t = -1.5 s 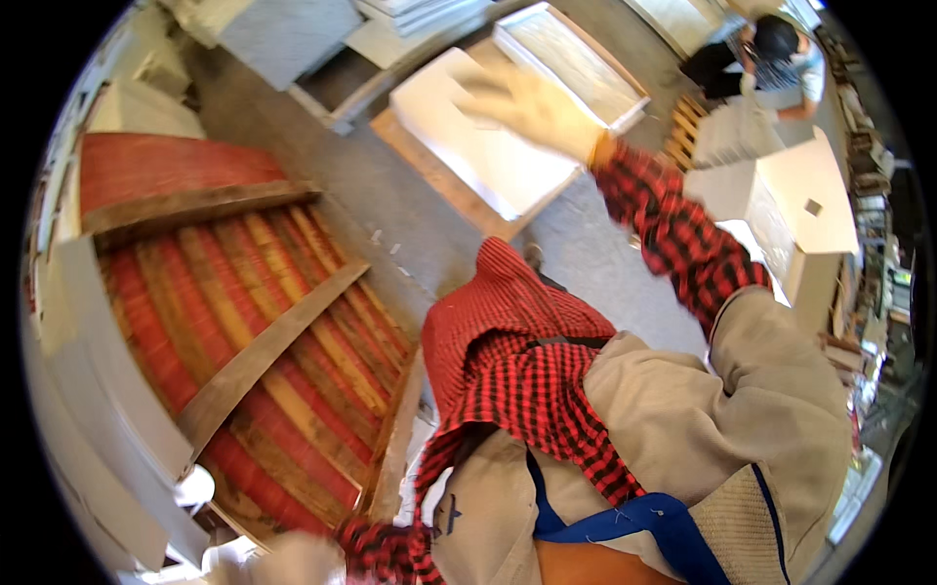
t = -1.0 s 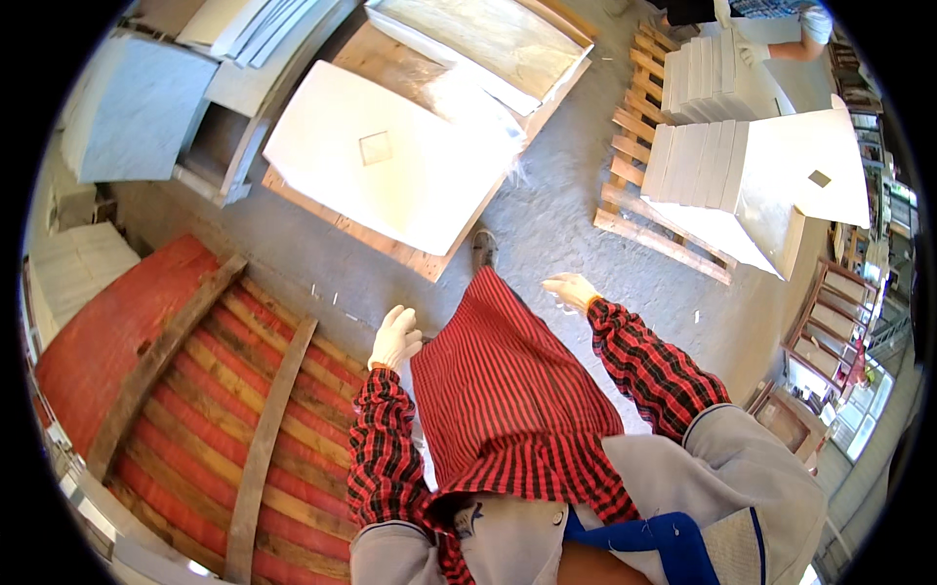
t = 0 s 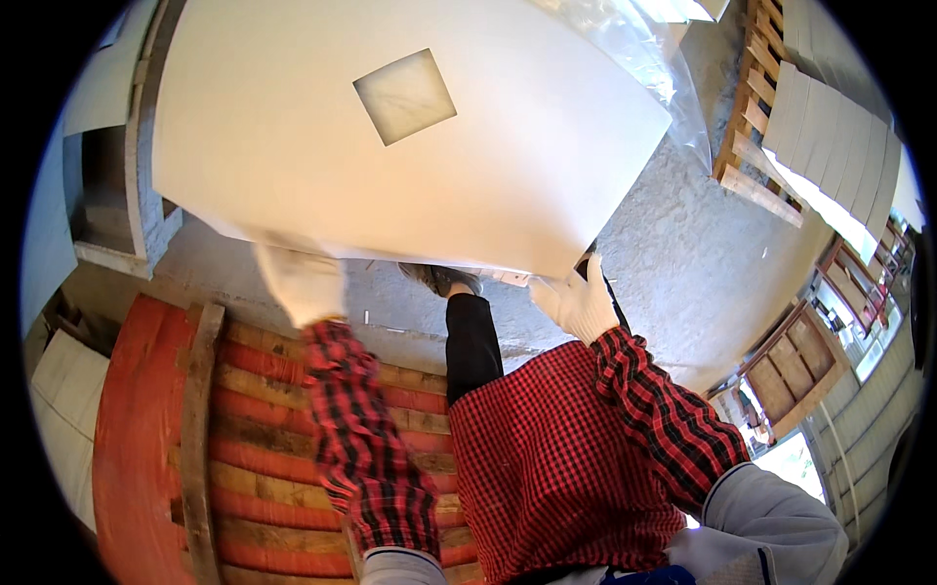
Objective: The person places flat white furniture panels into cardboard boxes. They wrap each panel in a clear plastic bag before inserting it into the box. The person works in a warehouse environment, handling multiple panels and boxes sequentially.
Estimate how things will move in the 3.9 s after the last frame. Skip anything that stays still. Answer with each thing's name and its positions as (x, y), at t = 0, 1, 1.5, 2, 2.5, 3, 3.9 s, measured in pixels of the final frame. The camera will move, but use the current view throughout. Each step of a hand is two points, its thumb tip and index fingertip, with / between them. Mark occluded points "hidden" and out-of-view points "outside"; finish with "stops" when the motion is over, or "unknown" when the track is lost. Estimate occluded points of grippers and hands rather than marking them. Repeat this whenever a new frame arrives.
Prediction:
white cardboard box lid with diamond cutout: (404, 102) outside outside outside outside outside outside
white marbled panel: hidden (496, 79) (496, 79) (393, 90) (396, 115) (389, 112) (390, 100)
left hand: (257, 236)/(277, 206) outside (504, 241)/(471, 250) (508, 230)/(481, 233) (504, 216)/(483, 215) (556, 249)/(516, 230) (554, 238)/(513, 229)
right hand: (584, 244)/(549, 241) (801, 95)/(800, 86) (590, 58)/(591, 19) (533, 26)/(569, 7) (560, 49)/(584, 18) (559, 36)/(594, 17) (598, 40)/(626, 27)

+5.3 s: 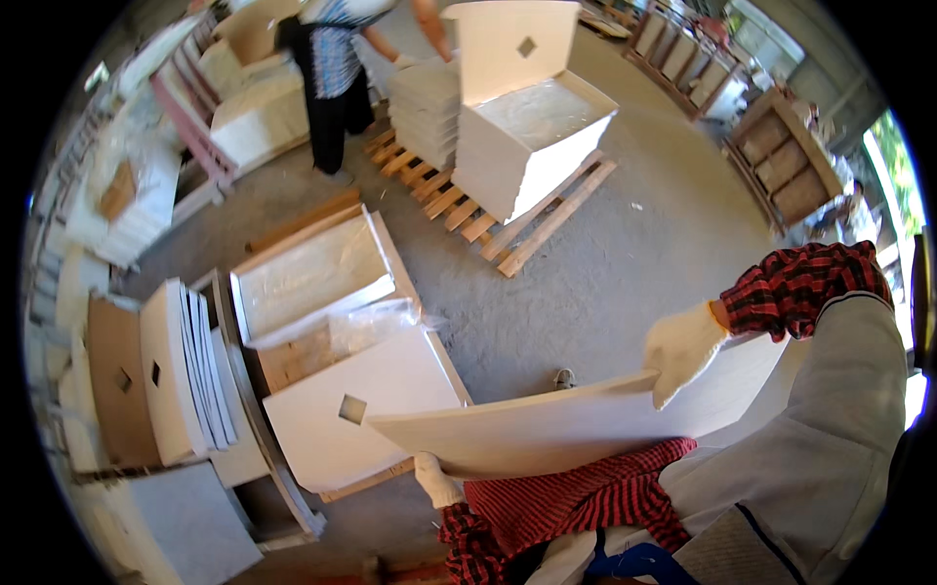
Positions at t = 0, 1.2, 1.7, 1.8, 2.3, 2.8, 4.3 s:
white marbled panel: (586, 421) (646, 199) (598, 146) (594, 140) (556, 119) (553, 125) (556, 92)
left hand: (419, 450)/(425, 440) (507, 206)/(500, 224) (513, 164)/(507, 182) (518, 157)/(510, 176) (485, 145)/(491, 163) (486, 158)/(489, 177) (708, 337)/(706, 337)
right hand: (658, 405)/(668, 384) (746, 167)/(735, 182) (668, 141)/(667, 152) (657, 131)/(658, 144) (602, 93)/(604, 103) (604, 91)/(603, 99) (630, 180)/(634, 179)

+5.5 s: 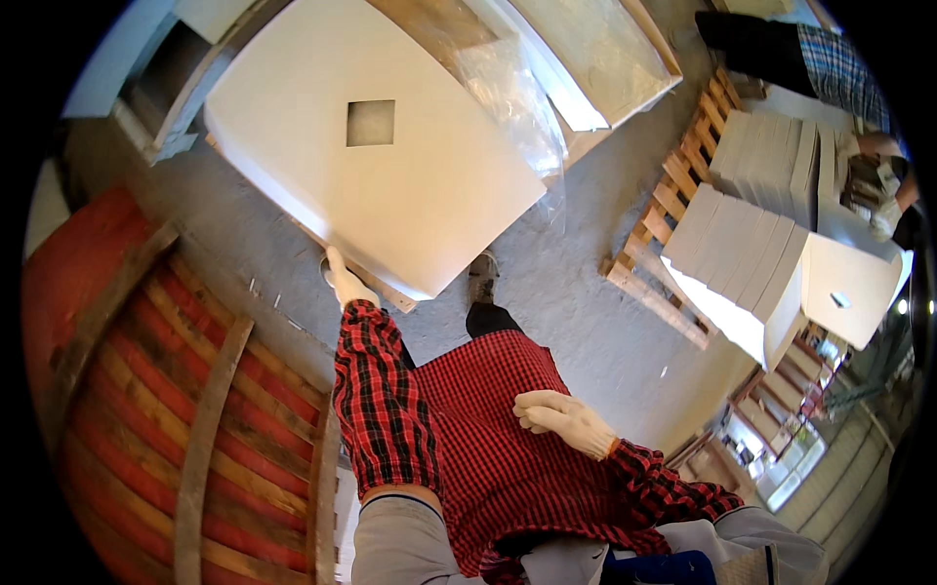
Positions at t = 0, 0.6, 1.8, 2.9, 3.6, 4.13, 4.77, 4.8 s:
white cardboard box lid with diamond cutout: (370, 132) (516, 60) (558, 83) (689, 117) (642, 104) (548, 84) (230, 44) (230, 44)
white marbled panel: hidden (393, 135) (393, 135) (429, 137) (455, 138) (375, 194) (374, 250) (367, 259)
clear plastic sheet: hidden (359, 132) (281, 267) (415, 280) (404, 276) (350, 314) (278, 212) (270, 205)
left hand: (328, 249)/(339, 247) (499, 191)/(506, 132) (256, 368)/(231, 382) (490, 298)/(469, 297) (474, 304)/(455, 296) (370, 367)/(370, 358) (315, 179)/(313, 171) (321, 173)/(317, 162)
right hand: (533, 410)/(519, 404) (428, 149)/(450, 125) (528, 149)/(555, 126) (574, 127)/(591, 131) (592, 207)/(587, 180) (482, 252)/(496, 243) (498, 278)/(507, 280) (499, 287)/(508, 288)

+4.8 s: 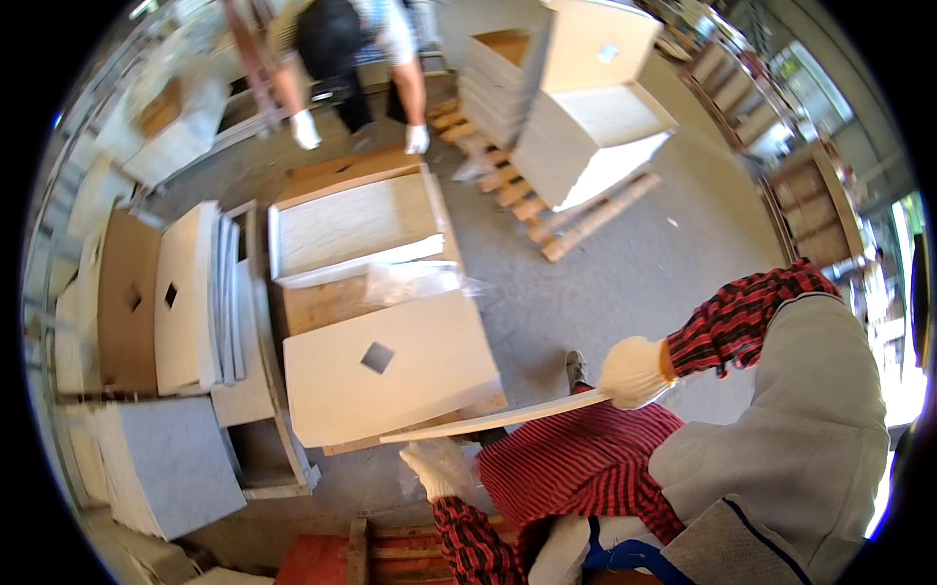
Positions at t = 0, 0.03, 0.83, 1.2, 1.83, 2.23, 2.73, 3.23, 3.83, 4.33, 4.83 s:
white marbled panel: (505, 418) (501, 419) (526, 373) (521, 356) (575, 299) (576, 291) (559, 285) (532, 261) (512, 237) (515, 226) (525, 223)
clear plastic sheet: (439, 468) (429, 469) (360, 326) (368, 340) (401, 281) (412, 317) (404, 374) (408, 371) (355, 339) (348, 318) (344, 344)
left hand: (446, 435)/(434, 430) (445, 428)/(431, 422) (365, 319)/(379, 329) (397, 319)/(395, 323) (419, 243)/(416, 257) (398, 260)/(405, 287) (375, 323)/(389, 328) (392, 319)/(387, 320) (342, 273)/(341, 280) (340, 262)/(336, 275) (321, 267)/(336, 281)
right hand: (616, 396)/(619, 389) (620, 399)/(624, 391) (624, 392)/(622, 381) (627, 389)/(623, 379) (644, 299)/(662, 292) (668, 264)/(680, 245) (693, 199)/(671, 209) (670, 202)/(669, 202) (663, 166)/(658, 159) (652, 159)/(646, 157) (689, 256)/(675, 237)

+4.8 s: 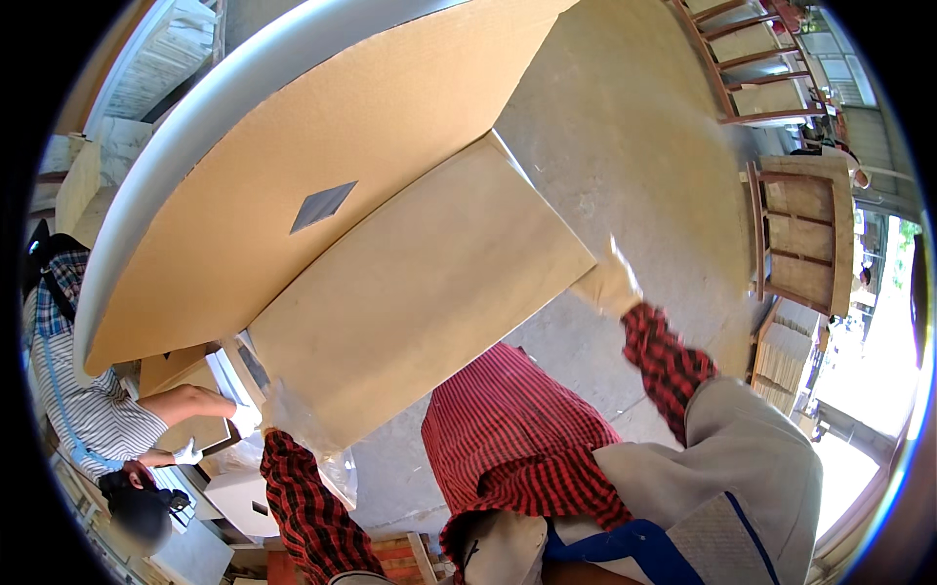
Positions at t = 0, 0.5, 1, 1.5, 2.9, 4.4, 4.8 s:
white marbled panel: (417, 285) (405, 281) (401, 290) (419, 317) stops
clear plastic sheet: (315, 439) (317, 424) (296, 484) outside (487, 450) (492, 433) (447, 349)
left hand: (272, 379)/(291, 386) (274, 372)/(283, 385) (253, 530)/(262, 522) outside (336, 454)/(322, 422) (375, 486)/(384, 482) (316, 394)/(301, 386)
right hand: (592, 248)/(570, 236) (543, 261)/(518, 259) (526, 256)/(500, 265) (511, 520)/(431, 501) (588, 441)/(560, 386) (603, 358)/(593, 359) (540, 249)/(535, 238)

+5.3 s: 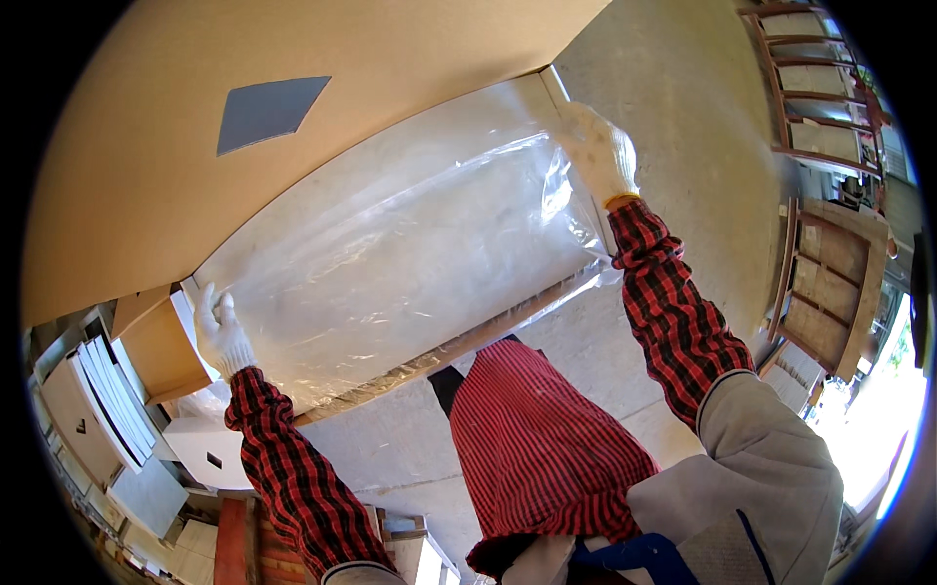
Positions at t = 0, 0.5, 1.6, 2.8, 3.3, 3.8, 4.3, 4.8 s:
white cardboard box lid with diamond cutout: (211, 459) (211, 459) (211, 459) (211, 459) (209, 461) (172, 434) (182, 408) (185, 379)
clear plastic sheet: (410, 263) (397, 248) (393, 254) (393, 197) (393, 197) hidden hidden hidden
left hand: (226, 297)/(209, 286) (214, 282)/(200, 273) (275, 281)/(235, 284) (317, 516)/(324, 503) (273, 479)/(285, 465) (200, 502)/(189, 489) (200, 466)/(205, 459) (283, 462)/(288, 457)
right hand: (559, 134)/(564, 113) (519, 212)/(509, 166) (463, 151)/(468, 104) (317, 479)/(324, 465) (294, 490)/(301, 479) (215, 454)/(211, 439) (219, 423)/(214, 411) (225, 407)/(222, 388)

